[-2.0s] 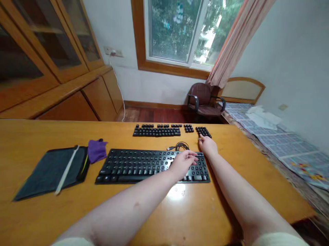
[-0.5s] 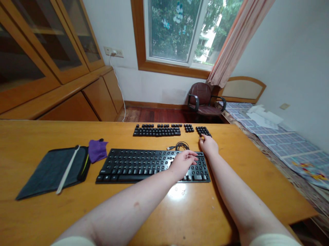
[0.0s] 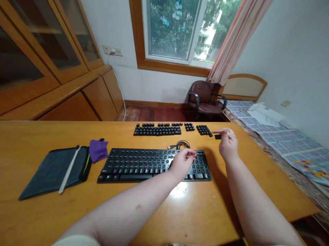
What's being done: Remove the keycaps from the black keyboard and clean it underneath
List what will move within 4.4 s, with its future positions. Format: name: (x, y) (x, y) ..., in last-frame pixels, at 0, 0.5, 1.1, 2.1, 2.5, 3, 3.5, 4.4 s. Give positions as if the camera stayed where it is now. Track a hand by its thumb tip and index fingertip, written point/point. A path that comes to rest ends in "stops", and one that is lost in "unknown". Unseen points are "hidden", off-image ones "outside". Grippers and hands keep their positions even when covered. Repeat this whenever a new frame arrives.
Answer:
thin metal prying tool: (225, 133) (218, 155) (208, 162) (225, 168) (225, 161) (220, 162) (217, 163) (223, 154)
small black keycap: (205, 176) (205, 176) (205, 176) (205, 176) (205, 176) (205, 176) (207, 170) (217, 153)
left hand: (192, 157)/(196, 154) (207, 186)/(208, 169) (207, 182)/(208, 170) (206, 182)/(207, 172) (210, 180)/(208, 164) (204, 171)/(207, 166) (204, 173)/(207, 171) (197, 154)/(196, 153)
right hand: (224, 132)/(214, 134) (210, 153)/(214, 162) (203, 164)/(206, 172) (218, 161)/(219, 171) (221, 157)/(218, 167) (216, 161)/(210, 165) (212, 164)/(207, 169) (218, 154)/(213, 150)

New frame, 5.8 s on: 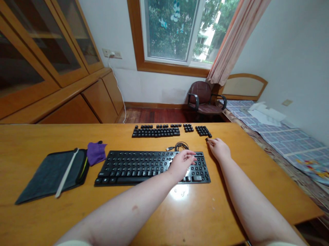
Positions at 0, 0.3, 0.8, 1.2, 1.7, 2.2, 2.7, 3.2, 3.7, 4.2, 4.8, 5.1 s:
thin metal prying tool: (212, 141) (212, 140) (210, 139) (213, 139) (213, 139) (229, 134) (211, 161) (214, 164) (208, 165) (207, 174) (215, 167) (224, 157)
wide black keycap: (197, 178) (197, 178) (197, 178) (197, 178) (197, 178) (197, 178) (197, 178) (197, 178) (197, 178) (200, 177) (204, 175) (216, 163)
left hand: (193, 158)/(195, 155) (193, 158)/(195, 155) (194, 159)/(196, 156) (194, 160)/(196, 156) (194, 160)/(196, 156) (197, 161)/(198, 158) (203, 179)/(206, 165) (201, 182)/(207, 166) (201, 184)/(205, 171) (201, 186)/(203, 180) (204, 183)/(205, 175) (201, 171)/(205, 165)
right hand: (209, 142)/(208, 140) (209, 141)/(208, 138) (208, 140)/(208, 136) (209, 139)/(213, 137) (209, 139)/(213, 135) (226, 133)/(222, 133) (208, 161)/(204, 168) (212, 164)/(206, 169) (203, 166)/(201, 173) (204, 173)/(202, 178) (211, 163)/(207, 169) (225, 153)/(217, 159)

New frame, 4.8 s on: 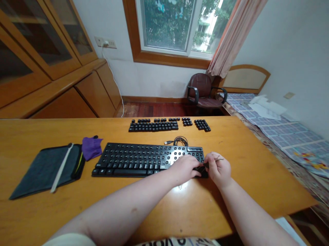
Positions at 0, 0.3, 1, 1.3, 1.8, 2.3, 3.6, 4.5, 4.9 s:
thin metal prying tool: (213, 161) (223, 151) (210, 151) (209, 138) (206, 134) (205, 135) (204, 156) (191, 170) (192, 168)
wide black keycap: (202, 169) (214, 157) (200, 147) (203, 136) (200, 132) stops
left hand: (201, 176)/(202, 169) (199, 165)/(203, 158) (195, 156)/(194, 145) (194, 152)/(196, 149) (193, 153)/(196, 151) (194, 154)/(197, 151) (175, 184)/(177, 152) (189, 177)/(191, 173) (188, 177)/(191, 172)
right hand: (210, 157)/(205, 163) (224, 147)/(215, 153) (204, 152)/(201, 146) (207, 138)/(204, 136) (205, 137)/(202, 133) (205, 136)/(203, 130) (199, 154)/(196, 161) (184, 170)/(185, 174) (186, 167)/(188, 173)

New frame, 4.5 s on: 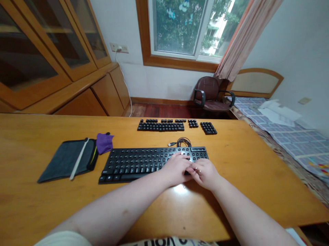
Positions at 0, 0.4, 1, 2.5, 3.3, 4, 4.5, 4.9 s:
thin metal prying tool: (196, 169) (197, 168) (204, 167) (211, 168) (205, 167) (204, 157) (204, 149) (203, 135)
small black keycap: (191, 172) (191, 172) (191, 172) (193, 167) (193, 166) (197, 154) (198, 145) (200, 132)
left hand: (193, 177)/(195, 173) (193, 177)/(196, 172) (195, 176)/(196, 172) (194, 171)/(196, 166) (192, 167)/(194, 168) (187, 155)/(189, 151) (185, 155)/(186, 149) (184, 155)/(187, 150)
right hand: (189, 169)/(189, 173) (190, 166)/(192, 173) (197, 164)/(197, 173) (209, 171)/(199, 172) (202, 172)/(195, 176) (201, 158)/(195, 153) (201, 148)/(197, 143) (201, 132)/(199, 131)

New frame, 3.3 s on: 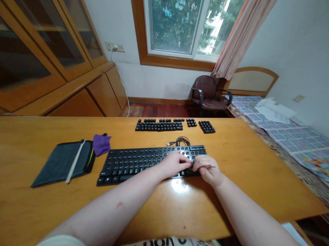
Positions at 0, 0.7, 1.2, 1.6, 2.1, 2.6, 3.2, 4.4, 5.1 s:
thin metal prying tool: (205, 166) (203, 156) (203, 147) (202, 133) (201, 133) (203, 132) (199, 156) (193, 158) (202, 157)
small black keycap: (192, 165) (196, 152) (197, 144) (199, 131) stops
left hand: (191, 166)/(193, 167) (186, 155)/(188, 150) (184, 155)/(185, 148) (184, 154)/(186, 149) (184, 155)/(187, 149) (183, 155)/(187, 150) (179, 156)/(187, 151) (190, 173)/(192, 160) (191, 178)/(193, 159)
right hand: (201, 171)/(195, 175) (200, 156)/(194, 152) (200, 147)/(195, 141) (200, 131)/(198, 129) (199, 133)/(198, 133) (201, 130)/(201, 129) (190, 155)/(196, 164) (186, 160)/(185, 166) (197, 154)/(194, 160)

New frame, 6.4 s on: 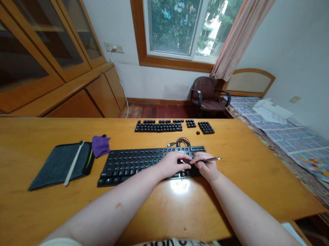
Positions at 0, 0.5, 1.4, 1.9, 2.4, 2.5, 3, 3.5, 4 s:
thin metal prying tool: (207, 160) (207, 170) (192, 157) (189, 143) (196, 130) (195, 130) (195, 130) (213, 118) (200, 159)
small black keycap: (187, 162) (189, 163) (185, 154) (183, 145) (193, 131) stops
left hand: (190, 167)/(193, 162) (189, 165)/(191, 162) (188, 156)/(187, 148) (183, 147)/(186, 149) (180, 144)/(184, 148) (180, 144)/(184, 148) (181, 144)/(184, 148) (183, 149)/(184, 148) (191, 174)/(196, 162)
right hand: (198, 165)/(191, 165) (195, 178)/(188, 169) (184, 159)/(183, 152) (186, 145)/(182, 143) (194, 131)/(194, 131) (194, 131)/(193, 131) (193, 130)/(193, 131) (210, 117)/(205, 120) (191, 161)/(195, 167)

